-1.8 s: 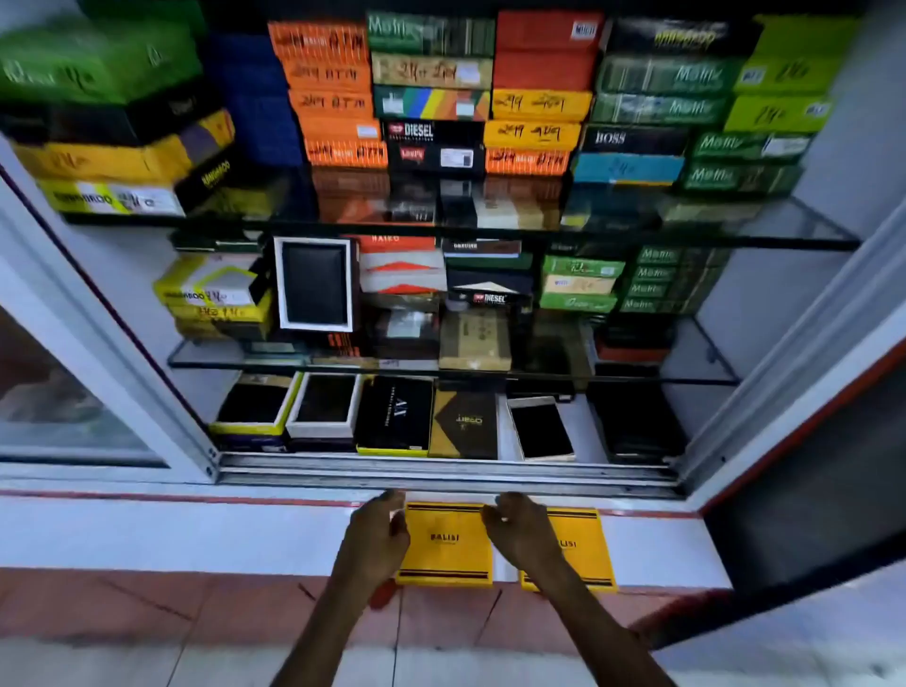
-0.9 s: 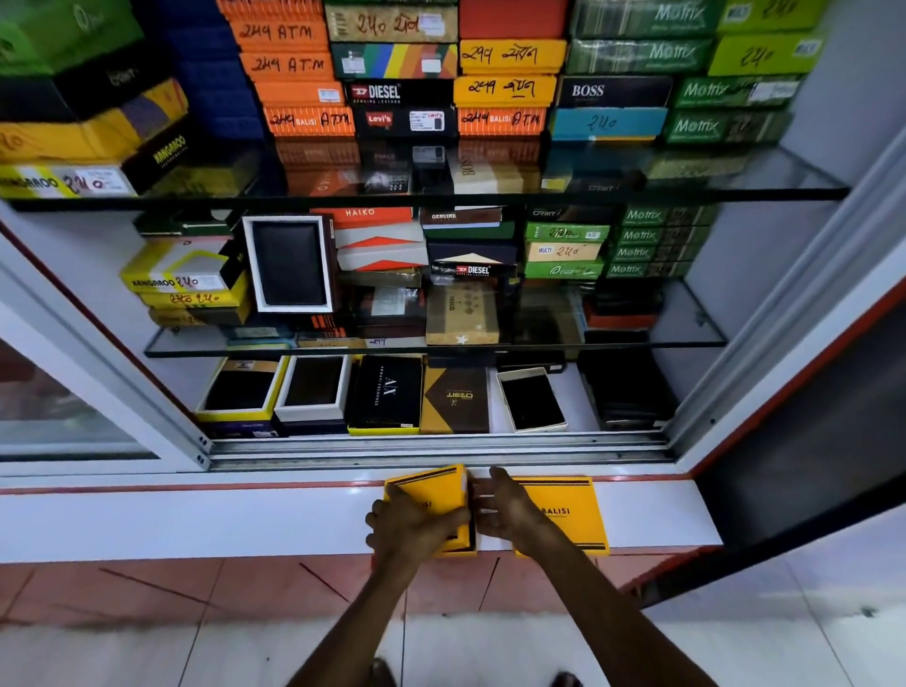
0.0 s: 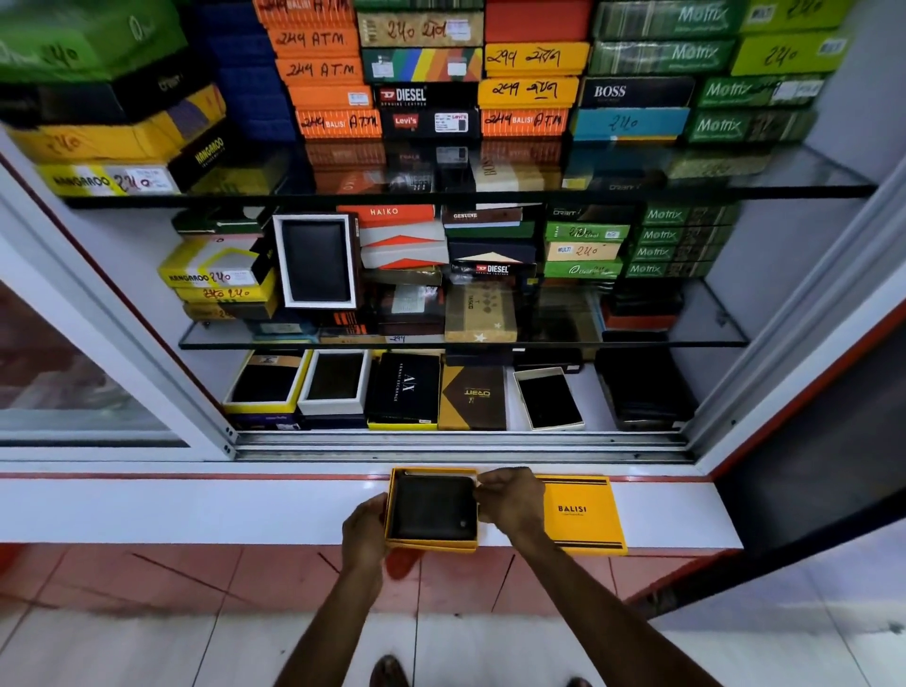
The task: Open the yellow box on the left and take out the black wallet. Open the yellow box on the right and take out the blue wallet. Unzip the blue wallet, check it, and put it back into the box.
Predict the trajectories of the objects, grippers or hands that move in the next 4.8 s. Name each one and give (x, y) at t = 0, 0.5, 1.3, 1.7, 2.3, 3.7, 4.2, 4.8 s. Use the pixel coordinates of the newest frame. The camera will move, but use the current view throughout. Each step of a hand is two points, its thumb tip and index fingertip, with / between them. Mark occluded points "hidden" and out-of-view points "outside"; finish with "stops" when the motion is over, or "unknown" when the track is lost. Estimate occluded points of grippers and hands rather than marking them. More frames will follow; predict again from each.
yellow Balisi box lid: (575, 511) (565, 510) (572, 499) (539, 495) hidden hidden hidden hidden
blue zip wallet: hidden hidden hidden (578, 517) (559, 511) (533, 452) (505, 453) (505, 350)
left hand: (389, 504)/(406, 513) (438, 479)/(444, 479) (627, 500)/(525, 477) (542, 469)/(535, 489) (515, 501)/(527, 500) (533, 432)/(531, 422) (513, 418)/(513, 408) (466, 350)/(487, 359)
right hand: (476, 494)/(480, 491) (556, 489)/(548, 488) (635, 467)/(600, 495) (618, 511)/(613, 510) (608, 500)/(597, 495) (579, 406)/(565, 374) (550, 395)/(536, 387) (562, 388)/(569, 396)

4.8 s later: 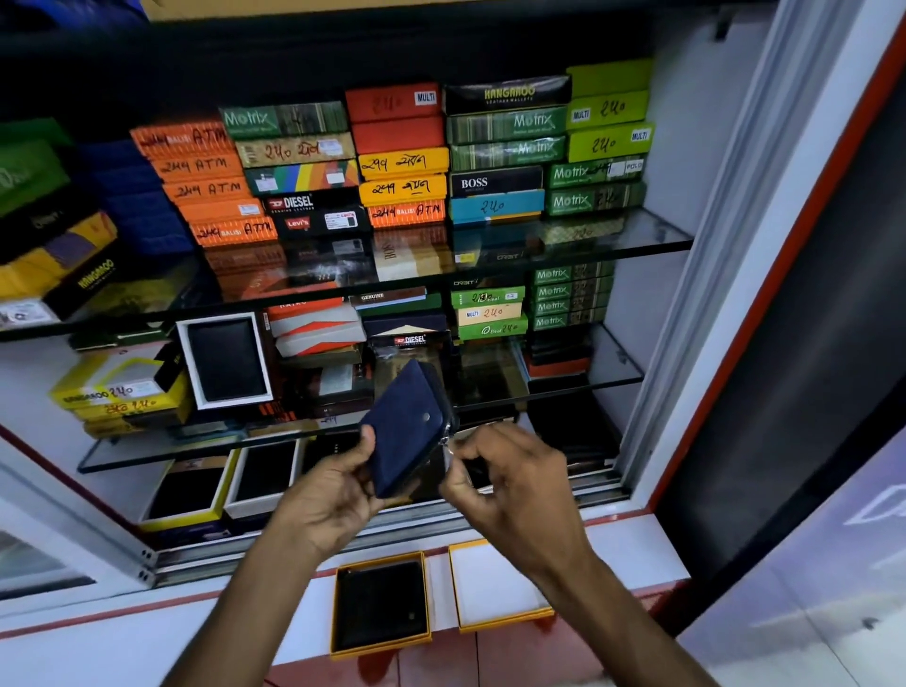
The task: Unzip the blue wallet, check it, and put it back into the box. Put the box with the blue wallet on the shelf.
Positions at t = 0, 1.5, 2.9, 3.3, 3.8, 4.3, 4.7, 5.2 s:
yellow wallet box: (498, 584) (498, 584) (498, 584) (497, 570) (482, 455) (484, 334) stops
blue zip wallet: (406, 428) (470, 500) (498, 559) (499, 574) (482, 457) (485, 338) (487, 328) (483, 329)
left hand: (375, 430)/(398, 436) (438, 462)/(457, 459) (474, 564)/(470, 556) (472, 570)/(471, 586) (420, 467)/(426, 444) (434, 348)/(440, 324) (452, 347)/(451, 316) (356, 546)/(355, 538)
right hand: (457, 460)/(463, 467) (426, 421)/(418, 417) (529, 544)/(522, 531) (529, 541)/(529, 568) (544, 438)/(526, 426) (536, 322)/(525, 310) (536, 324)/(528, 304) (434, 537)/(424, 533)

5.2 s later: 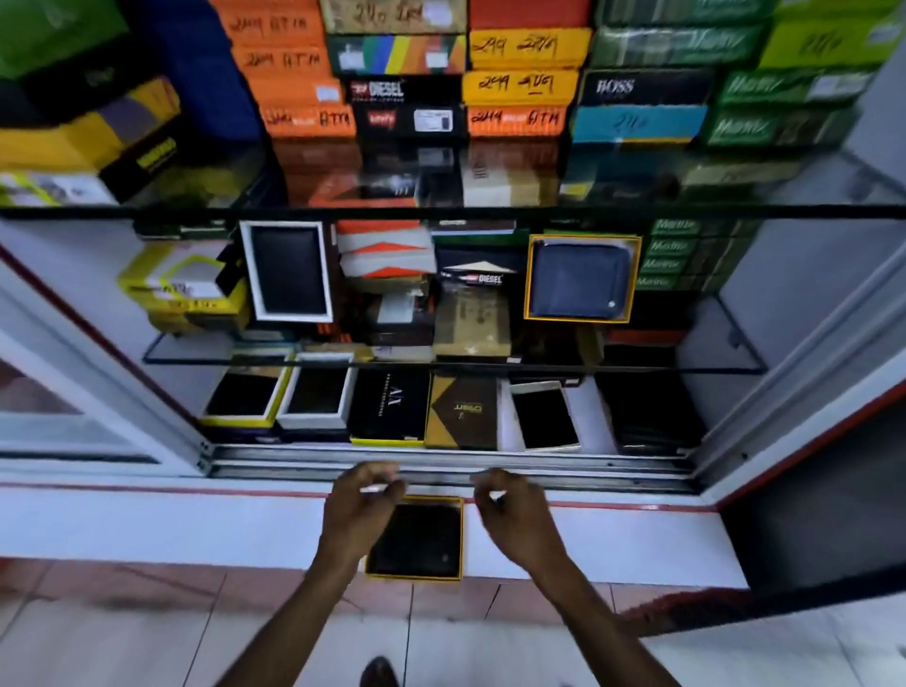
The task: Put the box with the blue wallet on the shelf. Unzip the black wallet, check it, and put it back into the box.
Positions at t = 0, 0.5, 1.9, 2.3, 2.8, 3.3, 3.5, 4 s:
yellow wallet box: (416, 538) (411, 546) (415, 558) stops
black zip wallet: (418, 538) (409, 547) (406, 507) (400, 505) (370, 387) (421, 358) (416, 363) (430, 457)
left hand: (402, 486)/(402, 478) (392, 516)/(383, 526) (405, 467)/(410, 461) (400, 443)/(411, 433) (355, 360)/(381, 364) (396, 361)/(435, 346) (398, 369)/(418, 361) (402, 407)/(432, 382)
right hand: (482, 494)/(471, 487) (436, 532)/(448, 519) (444, 437)/(434, 405) (427, 416)/(416, 399) (434, 399)/(434, 391) (432, 434)/(431, 413) (455, 409)/(454, 390) (489, 349)/(484, 343)

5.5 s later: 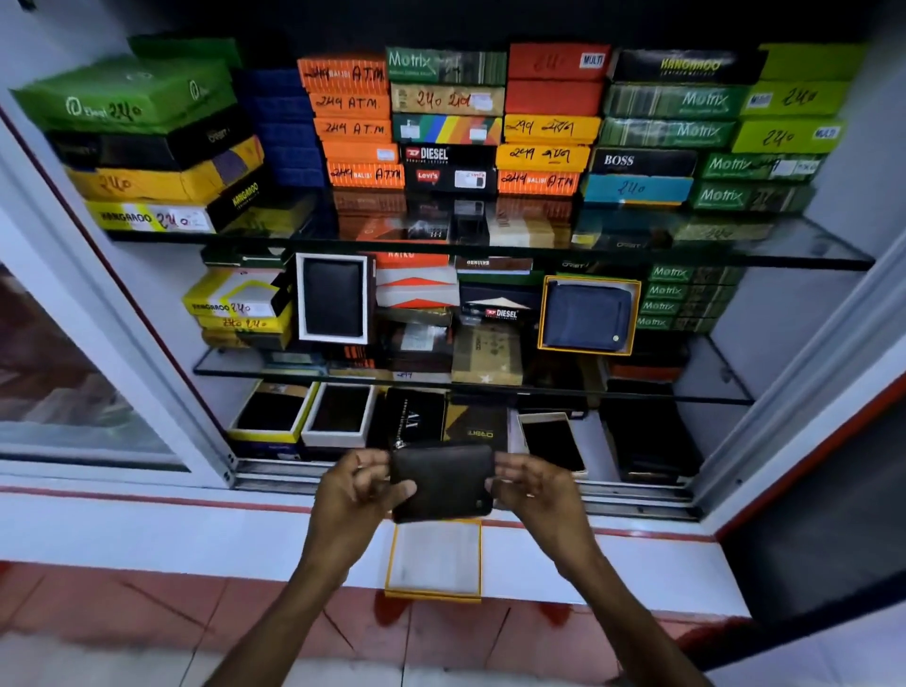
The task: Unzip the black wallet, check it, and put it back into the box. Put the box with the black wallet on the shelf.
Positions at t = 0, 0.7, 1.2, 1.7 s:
yellow wallet box: (435, 558) (436, 556) (442, 388) (465, 301)
black zip wallet: (442, 482) (437, 553) (444, 392) (466, 308)
left hand: (411, 490)/(393, 459) (408, 536)/(406, 548) (403, 381)/(395, 360) (454, 318)/(438, 292)
right hand: (486, 486)/(487, 457) (470, 553)/(475, 547) (492, 381)/(496, 364) (484, 315)/(508, 292)

